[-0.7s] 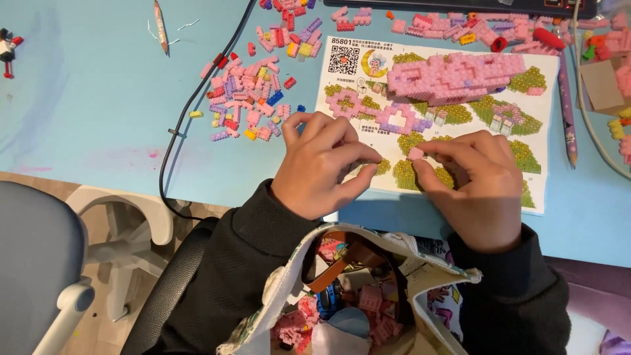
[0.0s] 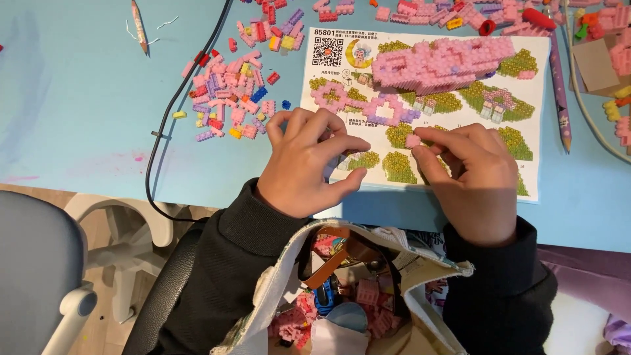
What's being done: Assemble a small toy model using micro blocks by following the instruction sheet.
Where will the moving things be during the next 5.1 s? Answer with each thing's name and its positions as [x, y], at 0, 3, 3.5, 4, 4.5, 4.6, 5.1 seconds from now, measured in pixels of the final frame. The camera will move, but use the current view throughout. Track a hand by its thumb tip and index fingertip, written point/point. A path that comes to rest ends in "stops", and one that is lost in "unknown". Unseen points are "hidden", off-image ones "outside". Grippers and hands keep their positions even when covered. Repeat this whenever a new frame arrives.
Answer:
small square pink block: [413, 141] [372, 192] stops
left hand: [365, 168]/[364, 149] [198, 154]/[195, 140] [207, 152]/[209, 148] [243, 121]/[242, 114] [350, 186]/[358, 167] [352, 189]/[357, 167] [347, 175]/[346, 176]

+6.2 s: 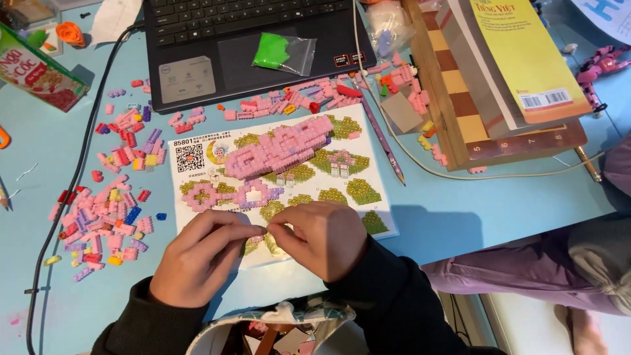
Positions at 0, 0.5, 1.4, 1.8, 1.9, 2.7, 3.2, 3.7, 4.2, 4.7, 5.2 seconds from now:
cream canvas tote bag: [276, 333] [276, 333] [276, 333] [276, 333] [276, 333] [267, 295] [261, 289] [258, 287] stops
long pink block: hidden hidden [231, 223] [190, 219] [190, 219] hidden hidden hidden hidden hidden hidden
left hand: [241, 238]/[261, 228] [246, 228]/[259, 222] [232, 224]/[231, 209] [165, 337]/[168, 315] outside/[155, 352] outside/[140, 327] outside/[125, 331] outside/[117, 334] outside/[119, 331] outside/[116, 327] outside/[122, 335]
right hand: [270, 228]/[268, 222] [277, 222]/[272, 215] [269, 232]/[267, 217] [272, 239]/[268, 229] [244, 281]/[249, 275] [245, 306]/[231, 308] [261, 302]/[268, 301] [253, 324]/[224, 296] [254, 288]/[254, 282] [242, 277]/[224, 273] [248, 288]/[242, 285]

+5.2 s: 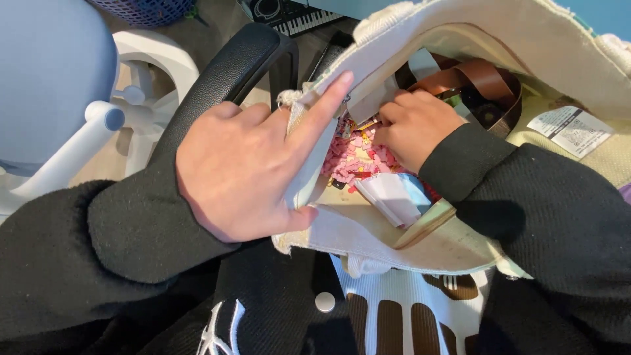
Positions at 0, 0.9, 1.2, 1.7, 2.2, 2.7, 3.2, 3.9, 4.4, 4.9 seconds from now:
folded blue and white face mask: [394, 197] [388, 203] [411, 204] [427, 163] hidden hidden hidden hidden hidden hidden
blue toy car: hidden hidden [425, 124] [477, 99] [460, 98] stops
left hand: [312, 212]/[343, 77] [317, 219]/[347, 78] [316, 218]/[351, 79] [313, 220]/[352, 75] [317, 214]/[352, 70] [317, 210]/[351, 69] [316, 214]/[354, 71] [318, 216]/[357, 71] [317, 212]/[356, 69] [322, 212]/[357, 65]
right hand: [384, 145]/[378, 140] [364, 201]/[348, 181] [387, 183]/[393, 179] [423, 146]/[418, 142] [404, 171]/[370, 159] [397, 165]/[354, 142] [385, 190]/[387, 167] [415, 158]/[384, 151] [417, 153]/[393, 148] [413, 150]/[414, 145]

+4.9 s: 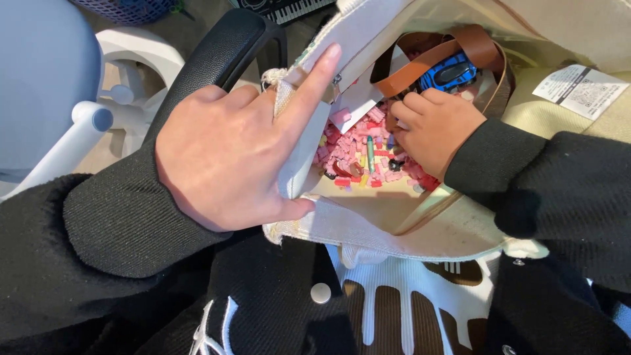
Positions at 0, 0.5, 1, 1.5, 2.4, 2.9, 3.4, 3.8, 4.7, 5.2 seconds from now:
cream canvas tote bag: [439, 123] [436, 119] [432, 118] [429, 120] [431, 124] [426, 125] [429, 124] [429, 125] [433, 127] [437, 130]
left hand: [309, 206]/[332, 50] [306, 200]/[332, 48] [306, 203]/[328, 44] [314, 205]/[331, 47] [316, 204]/[334, 50] [320, 199]/[330, 48] [323, 200]/[330, 50] [322, 198]/[334, 50] [331, 208]/[333, 51] [320, 203]/[336, 56]
right hand: [403, 138]/[403, 132] [391, 130]/[386, 123] [389, 121]/[391, 130] [384, 138]/[392, 134] [395, 127]/[398, 137] [382, 134]/[382, 134] [379, 140]/[389, 131] [373, 133]/[377, 135] [392, 129]/[390, 135] [392, 130]/[414, 125]

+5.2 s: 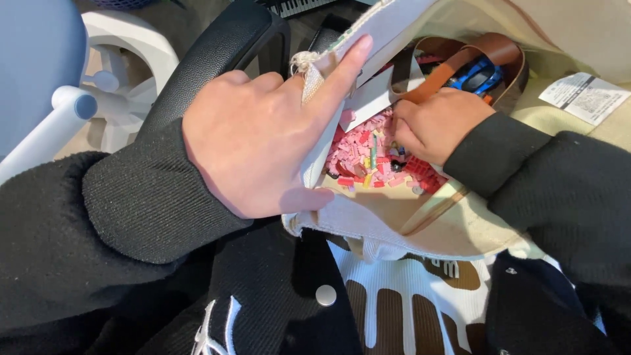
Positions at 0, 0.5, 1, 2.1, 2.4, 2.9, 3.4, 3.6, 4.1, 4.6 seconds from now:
cream canvas tote bag: [454, 123] [447, 124] [447, 124] [449, 138] [447, 145] [462, 127] [456, 138] [438, 168] [401, 193] [401, 193]
purple and pink block strip: hidden hidden hidden hidden hidden hidden [380, 135] [431, 141] outside outside
left hand: [329, 193]/[361, 44] [326, 196]/[359, 45] [326, 195]/[355, 43] [335, 185]/[362, 49] [336, 189]/[368, 51] [358, 194]/[373, 44] [368, 195]/[372, 66] [371, 176]/[375, 111] outside outside
right hand: [396, 127]/[416, 124] [393, 139]/[388, 145] [374, 137]/[386, 146] [452, 36]/[453, 50] [389, 128]/[398, 129] [387, 130]/[388, 129] [397, 133]/[416, 147] [451, 138]/[451, 125] [605, 50]/outside [592, 32]/outside

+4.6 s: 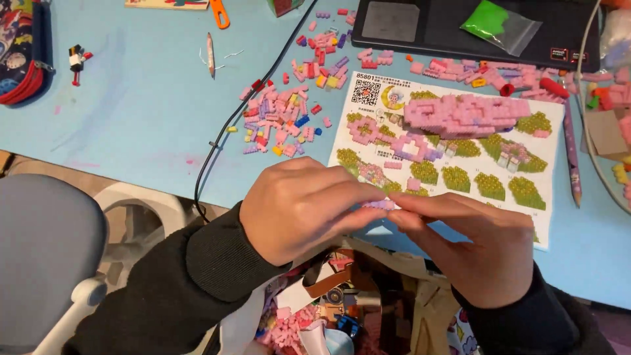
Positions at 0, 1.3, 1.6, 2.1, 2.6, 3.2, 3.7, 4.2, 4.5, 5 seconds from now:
small square pink block: [413, 184] [413, 184] [413, 184] [405, 180] [407, 176] [402, 177] [400, 178] [399, 176] [397, 176] hidden
purple and pink block strip: [380, 205] [299, 168] [299, 166] stops
left hand: [383, 212]/[379, 196] [301, 173]/[297, 162] [378, 212]/[375, 184] [394, 182]/[402, 184] [389, 174]/[397, 177] [391, 177]/[398, 180] [391, 177]/[398, 182] [391, 176]/[398, 184] [390, 177]/[399, 185] [392, 183]/[394, 181]
right hand: [402, 220]/[402, 196] [437, 198]/[438, 182] [420, 202]/[419, 184] [407, 196]/[416, 180] [419, 189]/[421, 178] [405, 190]/[405, 183] [405, 189]/[405, 185] [402, 186]/[407, 177] [400, 184]/[404, 175] [397, 190]/[403, 177]

